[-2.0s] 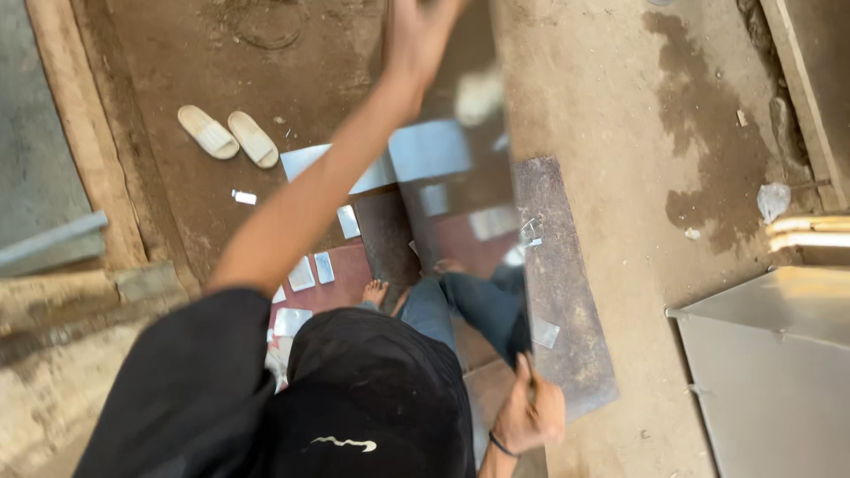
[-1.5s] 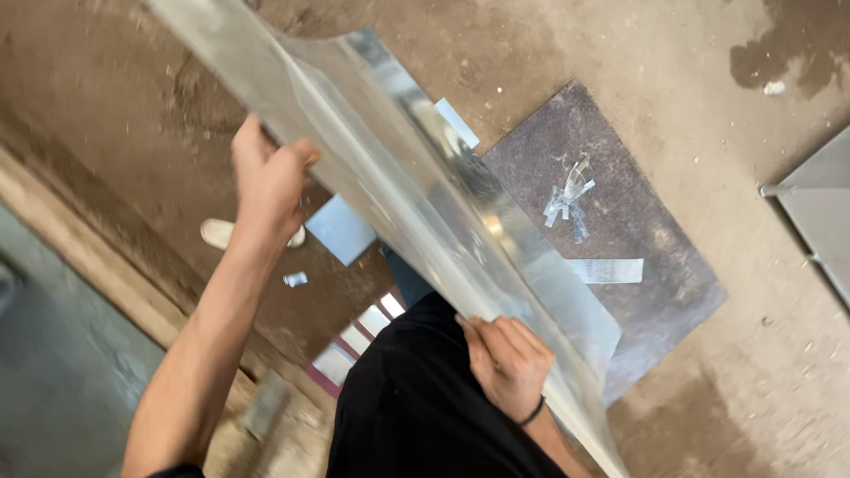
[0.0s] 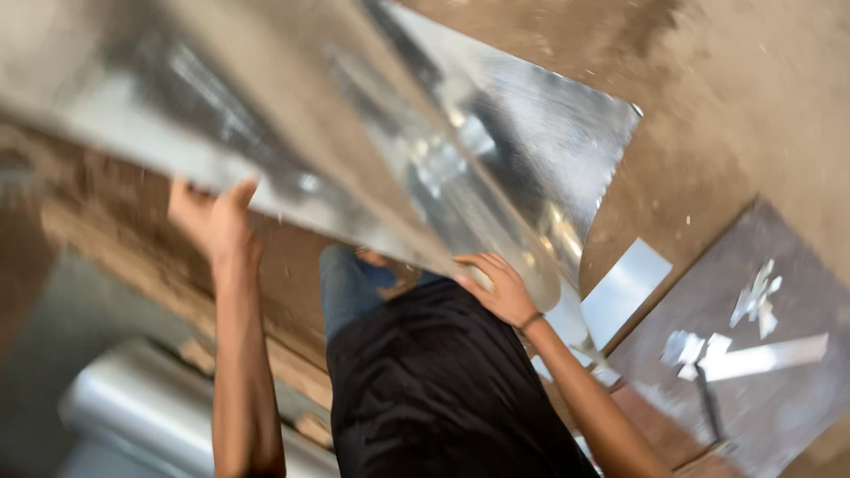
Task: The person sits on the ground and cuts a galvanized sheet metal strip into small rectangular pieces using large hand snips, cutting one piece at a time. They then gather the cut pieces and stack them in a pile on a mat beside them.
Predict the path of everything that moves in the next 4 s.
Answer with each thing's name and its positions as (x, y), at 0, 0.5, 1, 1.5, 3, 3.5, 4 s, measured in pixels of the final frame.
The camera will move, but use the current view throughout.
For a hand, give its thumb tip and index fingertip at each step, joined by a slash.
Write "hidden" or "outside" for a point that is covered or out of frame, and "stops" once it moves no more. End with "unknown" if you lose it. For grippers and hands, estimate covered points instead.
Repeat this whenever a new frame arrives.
large galvanized metal sheet: (372, 133) (307, 175) (274, 203) (284, 251) (301, 203) (328, 196) (341, 197)
left hand: (248, 177)/(213, 155) (87, 209)/(64, 196) (188, 265)/(179, 265) (230, 305)/(223, 306) (197, 255)/(183, 257) (209, 233)/(214, 228) (229, 247)/(220, 256)
right hand: (466, 283)/(466, 261) (422, 295)/(424, 288) (294, 333)/(293, 317) (309, 348)/(292, 319) (294, 321)/(290, 316) (284, 293)/(288, 285) (281, 402)/(294, 400)

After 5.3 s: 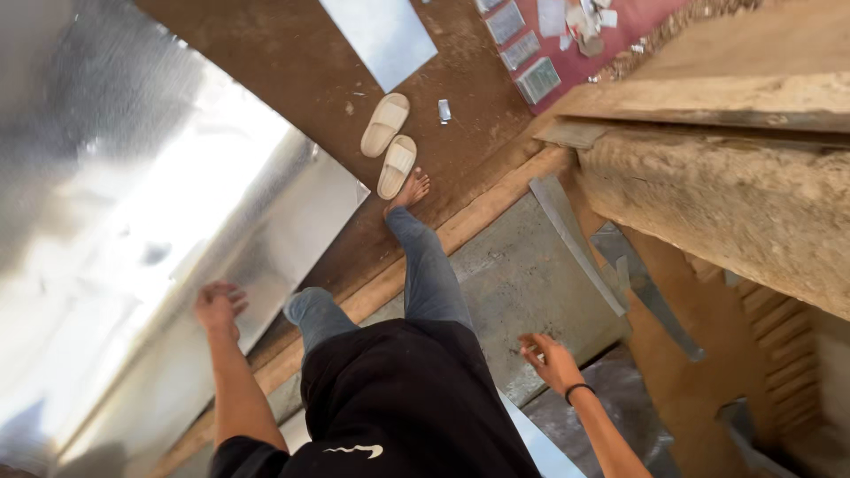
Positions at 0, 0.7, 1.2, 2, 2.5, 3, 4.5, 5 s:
left hand: (223, 275)/(223, 273) (323, 160)/(315, 162) outside outside outside outside outside outside
right hand: (522, 347)/(521, 338) (565, 235)/(559, 229) outside outside outside outside outside outside

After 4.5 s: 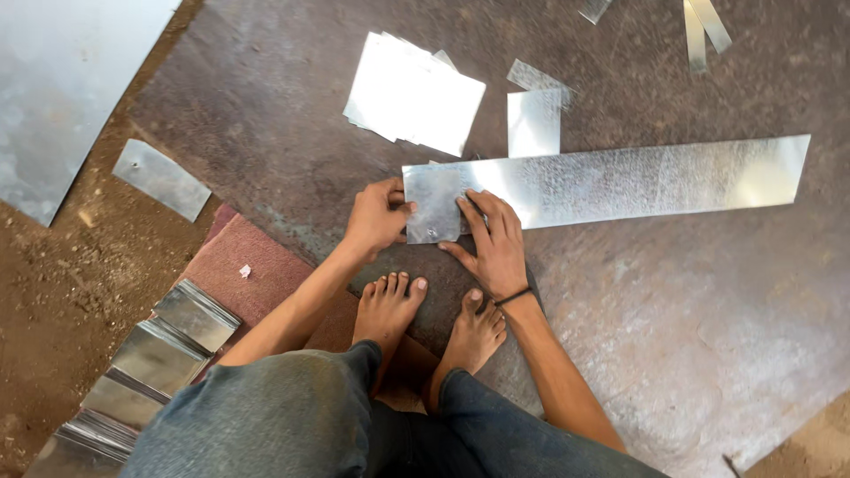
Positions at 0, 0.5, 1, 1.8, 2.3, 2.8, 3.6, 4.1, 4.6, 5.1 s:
long narrow metal strip: (604, 186) (609, 186) (620, 175) (620, 200) hidden hidden (572, 243) (584, 242) (633, 234) (620, 216)
large black hand snips: hidden hidden (520, 273) (512, 263) (515, 266) (512, 269) (517, 270) (518, 277) (495, 268) (495, 268)
small rectangular metal template with punch mark: (433, 203) (433, 202) (451, 180) (478, 200) hidden hidden (491, 234) (483, 238) (442, 221) (401, 204)
left hand: (412, 207)/(415, 192) (414, 201)/(417, 182) (435, 171)/(432, 165) (457, 176)/(451, 189) unknown
right hand: (443, 245)/(462, 202) (459, 252)/(483, 218) (527, 356)/(558, 340) (501, 379)/(511, 337) (506, 324)/(502, 311) (496, 307)/(496, 316) (501, 311)/(493, 308) (499, 312)/(501, 313) (532, 259)/(563, 224) (510, 190)/(517, 176)

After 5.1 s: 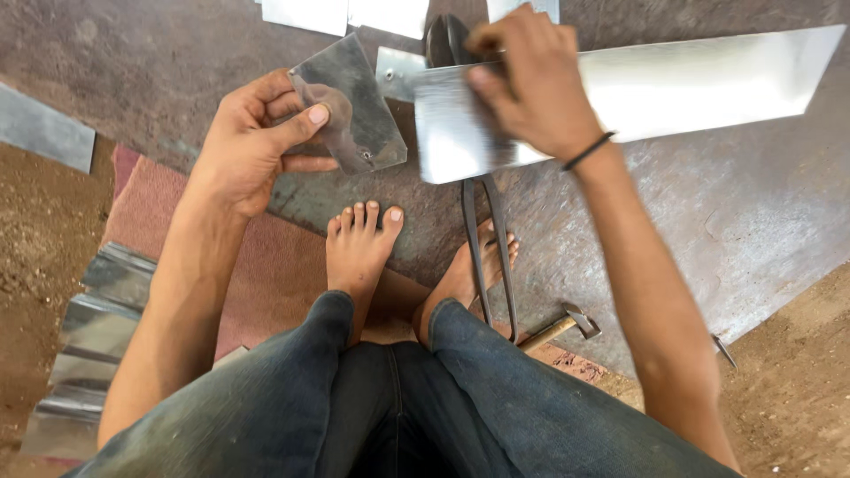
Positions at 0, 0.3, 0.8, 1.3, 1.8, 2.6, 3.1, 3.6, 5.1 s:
long narrow metal strip: (631, 93) (589, 98) (607, 94) (520, 95) (565, 97) (622, 129) (653, 119) (596, 100) (620, 73)
large black hand snips: (475, 186) (475, 186) (478, 183) (492, 193) (491, 193) (493, 206) (467, 183) (467, 183) (500, 165)
small rectangular metal template with punch mark: (349, 106) (385, 137) (423, 83) (429, 102) (447, 110) (458, 145) (410, 133) (359, 121) (465, 78)
left hand: (311, 123)/(309, 109) (362, 134)/(362, 113) (385, 81)/(391, 49) (388, 59)/(397, 86) (410, 75)/(408, 98) (426, 126)/(422, 125) (377, 235)/(377, 226) (320, 118)/(322, 100) (442, 37)/(438, 58)
right hand: (490, 71)/(498, 48) (478, 206)/(503, 181) (476, 279)/(502, 275) (500, 313)/(497, 258) (489, 326)/(491, 305) (487, 313)/(490, 342) (525, 167)/(574, 98) (494, 108)/(517, 80) (493, 330)/(490, 309)

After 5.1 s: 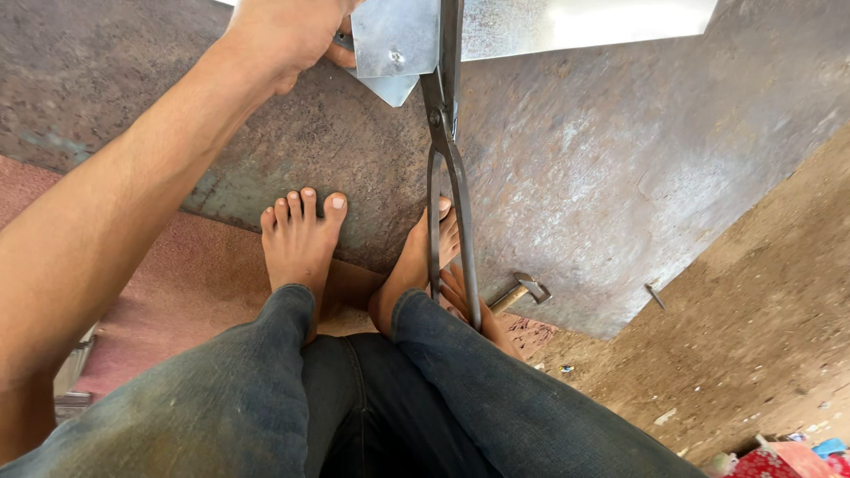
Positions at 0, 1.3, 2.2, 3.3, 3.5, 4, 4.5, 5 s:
long narrow metal strip: (558, 27) (578, 46) (578, 46) (490, 48) (480, 57) (455, 32) outside (396, 19)
large black hand snips: (442, 133) (447, 114) (413, 147) (413, 147) (413, 147) (433, 145) (399, 137) (401, 139)
small rectangular metal template with punch mark: (396, 35) outside (191, 3) (220, 49) (316, 121) (339, 79) (296, 44) (299, 55)
left hand: outside/(362, 12) outside outside (163, 43)/(161, 23) (283, 119)/(281, 99) (298, 78)/(296, 56) (238, 35)/(252, 39) (258, 48)/(253, 32)
right hand: (450, 305)/(445, 283) (486, 260)/(500, 270) (604, 154)/(619, 119) (411, 96)/(424, 39) (457, 191)/(480, 159) (485, 253)/(492, 242) (480, 282)/(464, 248) (468, 285)/(464, 250)

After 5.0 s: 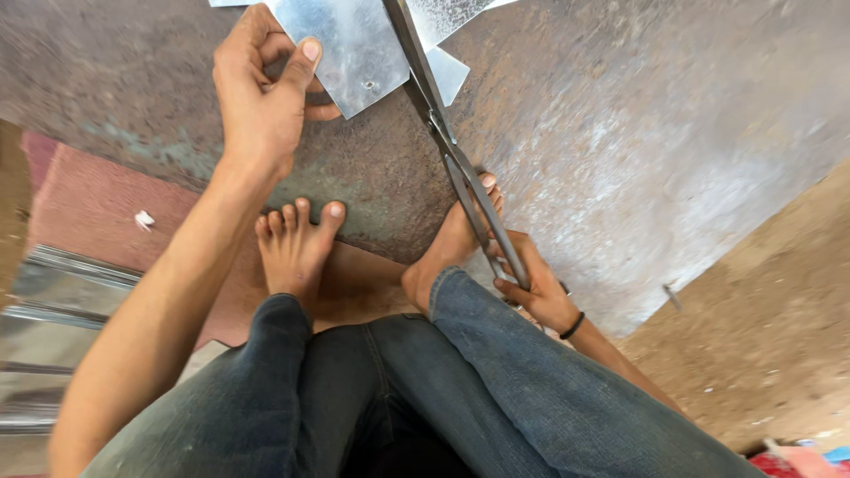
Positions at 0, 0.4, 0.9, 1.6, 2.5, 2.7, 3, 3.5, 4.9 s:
long narrow metal strip: (445, 16) (454, 19) (452, 20) (450, 20) (447, 71) (443, 54) (542, 10) (461, 31) hidden
large black hand snips: (441, 135) (449, 135) (452, 121) (443, 137) (421, 127) (421, 127) (421, 127) (421, 127) (443, 117)
small rectangular metal template with punch mark: (348, 50) (361, 35) (373, 48) (370, 19) outside outside outside (340, 64) hidden
left hand: (310, 43)/(306, 27) (328, 22)/(307, 29) (324, 3)/(334, 6) outside (342, 231)/(345, 222) (340, 226)/(348, 215) (344, 229)/(355, 211) (346, 229)/(357, 211) (337, 217)/(346, 203)
right hand: (496, 281)/(492, 247) (489, 267)/(489, 266) (488, 256)/(489, 268) (462, 251)/(468, 271) (467, 204)/(493, 179) (465, 126)/(482, 28) (473, 79)/outside (418, 147)/(438, 100) (462, 234)/(447, 232)

